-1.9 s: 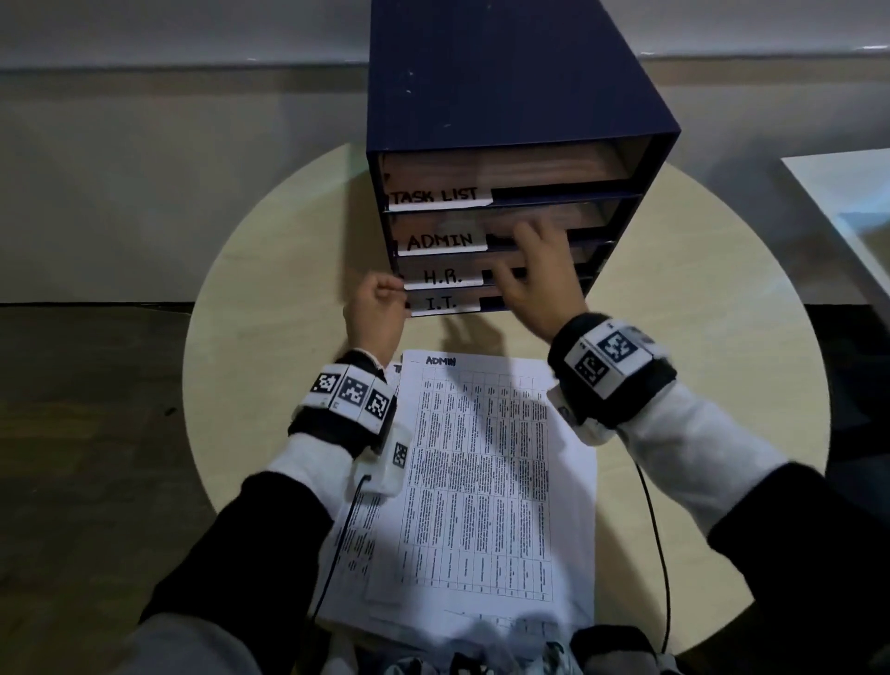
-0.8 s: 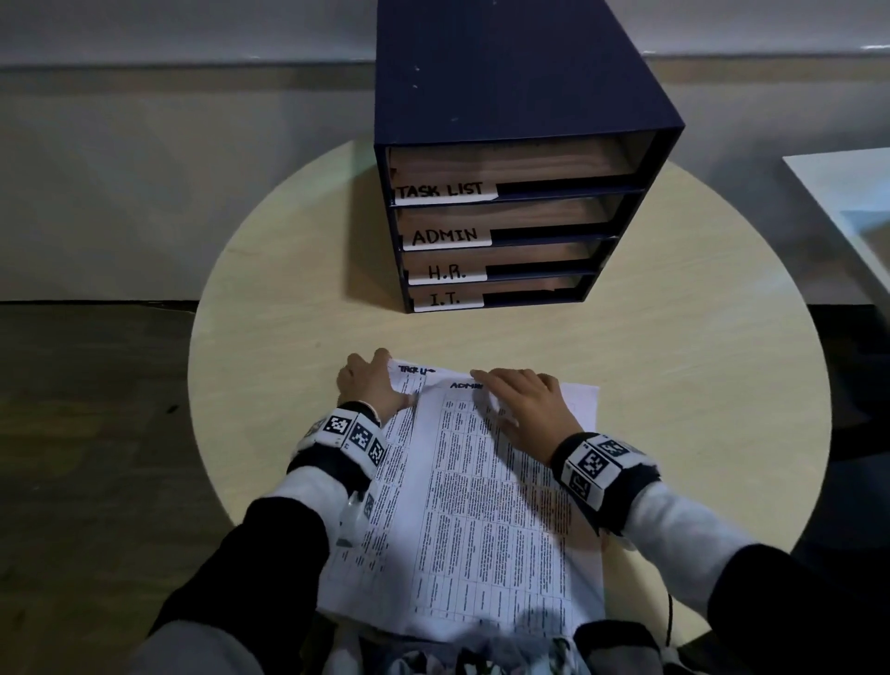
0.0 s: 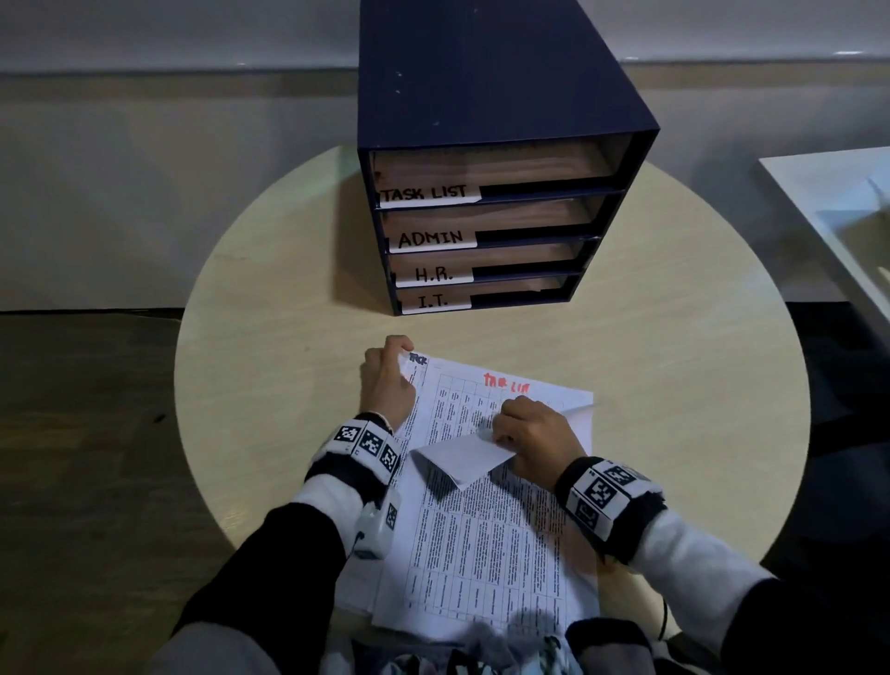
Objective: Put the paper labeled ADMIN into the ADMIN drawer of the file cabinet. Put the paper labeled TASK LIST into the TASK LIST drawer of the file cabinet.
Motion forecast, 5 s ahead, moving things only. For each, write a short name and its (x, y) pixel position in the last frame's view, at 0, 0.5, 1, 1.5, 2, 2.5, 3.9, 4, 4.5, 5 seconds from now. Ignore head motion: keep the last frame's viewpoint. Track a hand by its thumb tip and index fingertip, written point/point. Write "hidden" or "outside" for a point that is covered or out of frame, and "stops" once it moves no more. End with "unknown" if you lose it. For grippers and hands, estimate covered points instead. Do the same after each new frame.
white printed ADMIN sheet: (484, 520) (479, 493) (483, 376) (485, 365) (494, 266) (492, 228) hidden hidden hidden hidden
stack of printed TASK LIST papers: (466, 418) (466, 418) (466, 418) (466, 418) (466, 418) (466, 418) (460, 496) (468, 496) (516, 492) (510, 508)
left hand: (388, 388)/(412, 354) (437, 352)/(435, 344) (438, 281)/(447, 285) (419, 273)/(403, 278) (431, 319)/(436, 313) (410, 262)/(402, 256) (398, 384)/(365, 375) (404, 387)/(372, 389) (432, 407)/(432, 397) (433, 387)/(446, 359)
right hand: (510, 453)/(503, 446) (495, 377)/(490, 377) (529, 243)/(543, 252) (552, 374)/(548, 354) (579, 255)/(568, 244) (583, 253)/(594, 255) (482, 404)/(483, 370) (482, 422)/(484, 368) (526, 382)/(507, 353) (538, 420)/(522, 413)

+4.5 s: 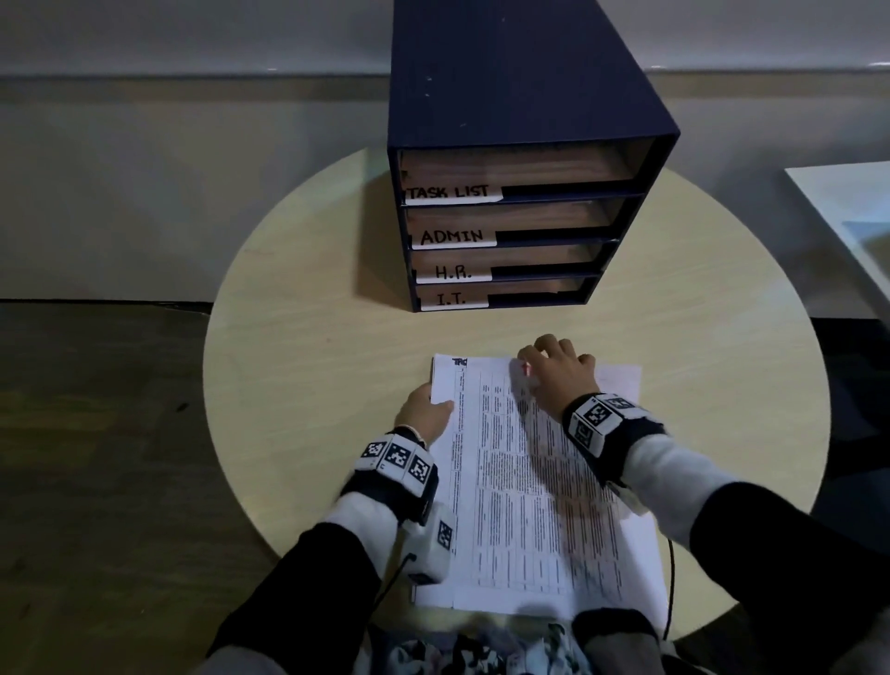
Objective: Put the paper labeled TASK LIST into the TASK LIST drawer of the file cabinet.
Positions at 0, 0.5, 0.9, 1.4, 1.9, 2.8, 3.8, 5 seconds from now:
stack of printed TASK LIST papers: (526, 487) (521, 503) (522, 506) (517, 513) (514, 511) (515, 513) (517, 515) (552, 340)
left hand: (447, 401)/(447, 392) (449, 382)/(462, 356) (444, 371)/(454, 365) (478, 384)/(459, 407) (442, 382)/(448, 366) (448, 389)/(441, 373) (483, 399)/(476, 425) (481, 323)/(475, 318)
right hand: (540, 381)/(522, 352) (550, 418)/(535, 411) (544, 414)/(526, 398) (510, 449)/(500, 434) (509, 454)/(498, 449) (509, 452)/(497, 449) (499, 428)/(511, 409) (629, 298)/(647, 286)

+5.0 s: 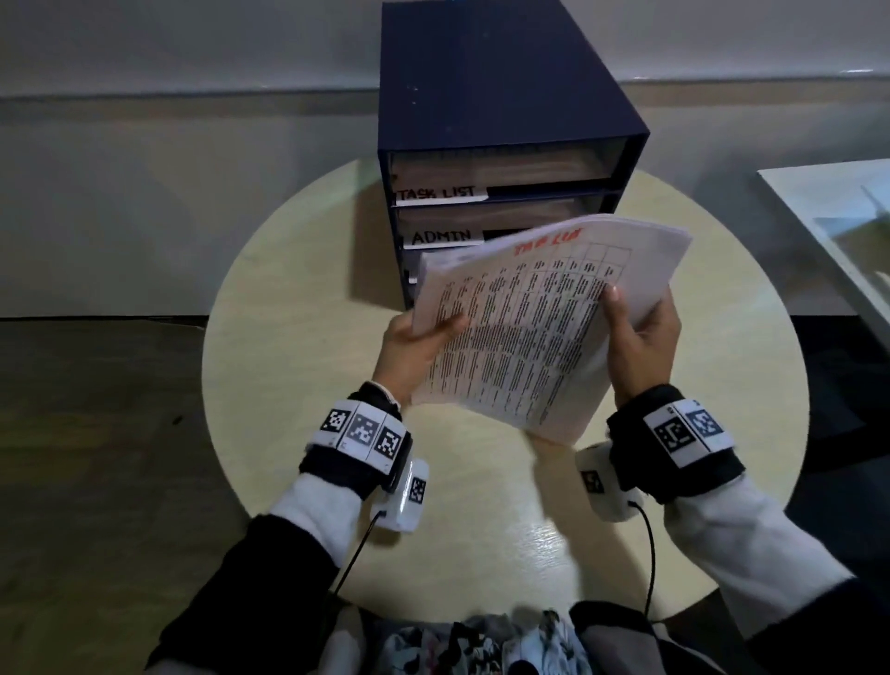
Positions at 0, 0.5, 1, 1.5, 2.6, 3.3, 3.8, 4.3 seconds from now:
stack of printed TASK LIST papers: (535, 323) (518, 286) (525, 191) (479, 159) (492, 153) (489, 165) (498, 167) (498, 167)
left hand: (470, 313)/(465, 309) (449, 230)/(437, 241) (432, 211)/(446, 210) (412, 203)/(429, 206) (440, 178)/(441, 190) (462, 224)/(453, 196) (461, 404)/(448, 369) (480, 399)/(457, 369)
right hand: (607, 285)/(624, 274) (584, 313)/(590, 310) (618, 221)/(608, 212) (579, 173)/(579, 158) (521, 209)/(531, 184) (522, 223)/(531, 186) (509, 442)/(516, 397) (524, 425)/(530, 378)

